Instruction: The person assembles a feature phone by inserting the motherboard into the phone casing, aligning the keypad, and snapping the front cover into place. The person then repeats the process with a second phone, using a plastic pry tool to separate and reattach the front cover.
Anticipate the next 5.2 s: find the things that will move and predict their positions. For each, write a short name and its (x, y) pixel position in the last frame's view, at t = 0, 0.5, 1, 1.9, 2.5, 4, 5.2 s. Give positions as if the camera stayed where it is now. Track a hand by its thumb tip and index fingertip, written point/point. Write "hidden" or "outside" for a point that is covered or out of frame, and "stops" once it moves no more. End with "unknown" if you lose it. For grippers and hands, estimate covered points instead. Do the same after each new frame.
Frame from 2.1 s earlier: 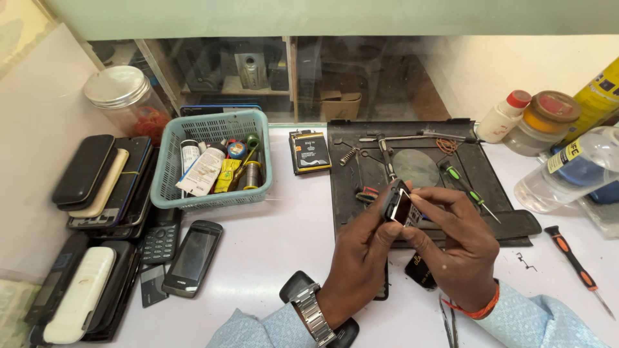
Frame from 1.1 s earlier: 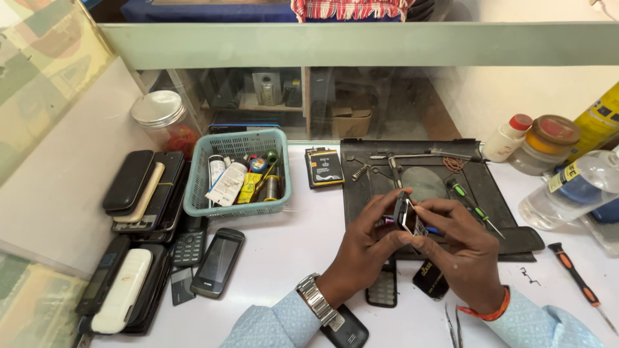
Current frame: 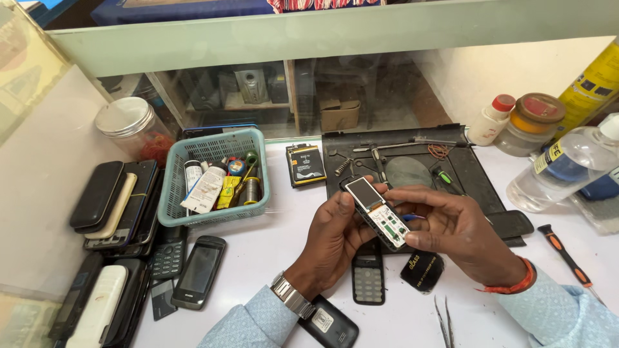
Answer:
open phone body with screen and white circuit board: (377, 212) (376, 207) (386, 213) (381, 212) (398, 257) (389, 230) (374, 215)
left hand: (348, 192)/(374, 182) (347, 191)/(368, 177) (366, 203)/(381, 185) (373, 212)/(375, 198) (374, 249)/(392, 236) (369, 233)/(378, 218) (377, 228)/(373, 203)
right hand: (408, 236)/(390, 192) (408, 211)/(389, 211) (397, 217)/(384, 224) (389, 223)/(383, 211) (412, 232)/(411, 214) (404, 215)/(405, 211) (391, 219)/(393, 207)

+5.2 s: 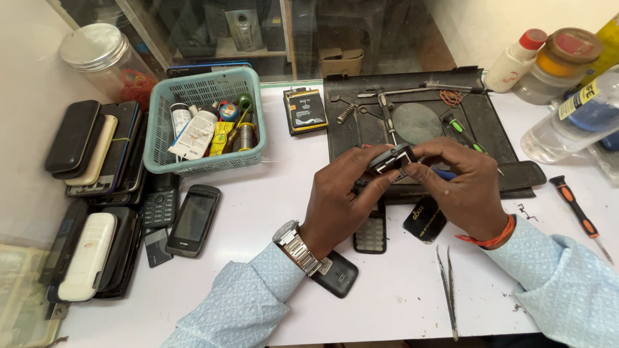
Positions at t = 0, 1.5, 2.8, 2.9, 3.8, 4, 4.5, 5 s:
open phone body with screen and white circuit board: (389, 163) (380, 148) (376, 153) (379, 157) (344, 133) (344, 133) (351, 135) (355, 139)
left hand: (393, 177)/(390, 149) (380, 158)/(374, 144) (378, 162)/(371, 153) (381, 165)/(375, 155) (321, 128)/(338, 137) (319, 129)/(336, 139) (326, 130)/(342, 139) (332, 134)/(349, 142)
right hand: (407, 169)/(410, 155) (405, 170)/(395, 150) (421, 146)/(388, 156) (419, 147)/(388, 154) (412, 155)/(412, 136) (390, 181)/(396, 174) (377, 198)/(392, 195) (375, 198)/(393, 198)

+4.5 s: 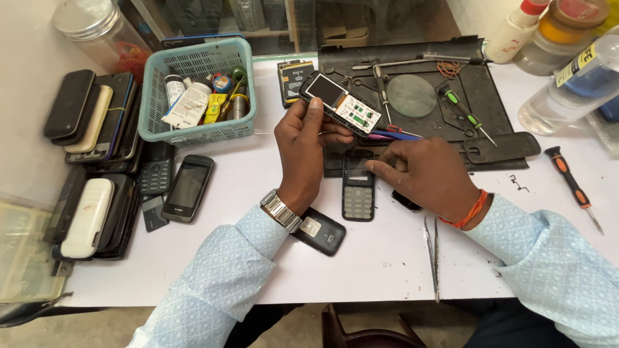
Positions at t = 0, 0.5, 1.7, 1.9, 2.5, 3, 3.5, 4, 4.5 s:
open phone body with screen and white circuit board: (341, 103) (346, 108) (331, 104) (338, 114) (331, 128) (312, 107) stops
black phone front cover with keypad: (358, 186) (353, 182) (382, 139) (400, 113) (419, 103) (418, 107) (357, 126) (327, 116) (326, 116)
blue plastic brush tool: (399, 136) (399, 136) (399, 136) (399, 136) (399, 136) (399, 136) (399, 136) (399, 136) (408, 106)
left hand: (317, 98)/(334, 109) (322, 102)/(340, 112) (306, 100)/(325, 110) (317, 101)/(332, 115) (317, 106)/(324, 125) (329, 98)/(319, 115) (325, 108)/(368, 113) (283, 99)/(342, 98) (292, 92)/(347, 83)
right hand: (369, 168)/(384, 166) (367, 169)/(386, 170) (407, 125)/(417, 131) (423, 103)/(430, 113) (432, 94)/(434, 107) (425, 98)/(425, 112) (443, 78)/(453, 70) (405, 126)/(420, 109) (410, 122)/(414, 114)

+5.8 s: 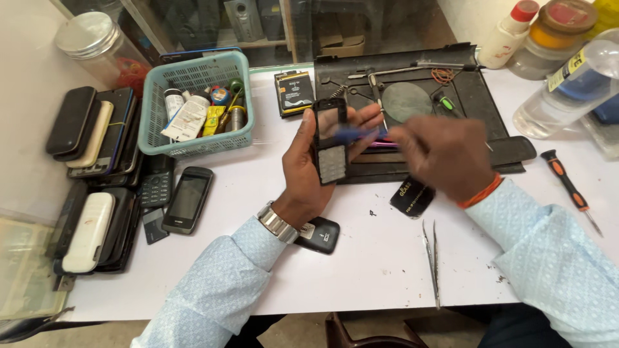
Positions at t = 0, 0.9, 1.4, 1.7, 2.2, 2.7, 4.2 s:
black phone front cover with keypad: (331, 141) (335, 145) (337, 148) (341, 146) (345, 150) (341, 152) (343, 161)
blue plastic brush tool: (369, 134) (358, 165) (354, 165) (370, 123) (364, 138) (357, 150) (361, 134)
left hand: (305, 111)/(359, 114) (312, 113)/(362, 121) (314, 114)/(365, 122) (316, 117)/(365, 123) (311, 118)/(368, 120) (306, 119)/(361, 129) (323, 144)/(357, 140)
right hand: (391, 134)/(408, 139) (378, 168)/(398, 169) (372, 169)/(389, 167) (387, 137)/(402, 148) (380, 151)/(389, 157) (371, 159)/(387, 169) (381, 150)/(386, 159)

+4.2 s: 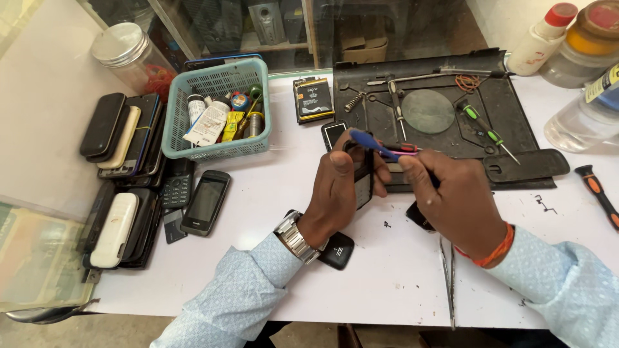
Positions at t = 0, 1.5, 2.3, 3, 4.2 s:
black phone front cover with keypad: (361, 176) (346, 166) (312, 148) (332, 160) (346, 173)
blue plastic brush tool: (381, 150) (357, 184) (353, 190) (366, 157) (353, 182)
left hand: (339, 160)/(377, 152) (299, 139)/(373, 138) (259, 117)/(309, 127) (289, 121)/(348, 122) (313, 129)/(368, 151)
right hand: (404, 164)/(409, 174) (375, 194)/(388, 206) (374, 197)/(393, 201) (385, 167)/(400, 182) (370, 188)/(382, 193)

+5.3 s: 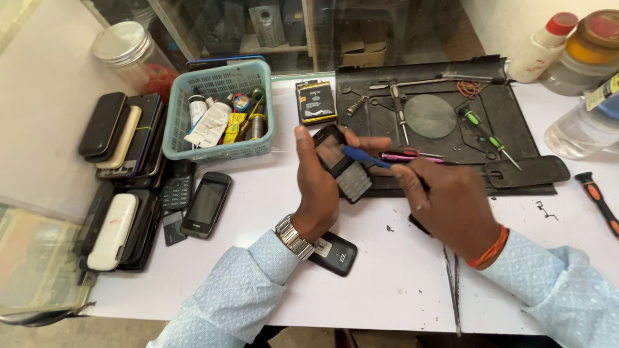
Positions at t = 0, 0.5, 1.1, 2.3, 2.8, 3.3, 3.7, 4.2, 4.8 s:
black phone front cover with keypad: (341, 163) (364, 177) (352, 172) (392, 167) (395, 148) (405, 140) (412, 132) (410, 134) (403, 137)
blue plastic brush tool: (373, 160) (375, 155) (363, 183) (500, 174) stops
left hand: (296, 130)/(351, 149) (315, 138)/(376, 153) (302, 137)/(366, 152) (369, 151)/(375, 143) (344, 128)/(356, 133) (335, 140)/(314, 167) (334, 139)/(316, 168) (337, 141)/(328, 160) (347, 140)/(331, 160)
right hand: (395, 176)/(404, 183) (395, 169)/(402, 177) (388, 196)/(392, 197) (391, 184)/(390, 156) (409, 163)/(398, 165) (418, 156)/(408, 157) (428, 144)/(417, 150) (428, 141)/(416, 152) (429, 140)/(413, 157)

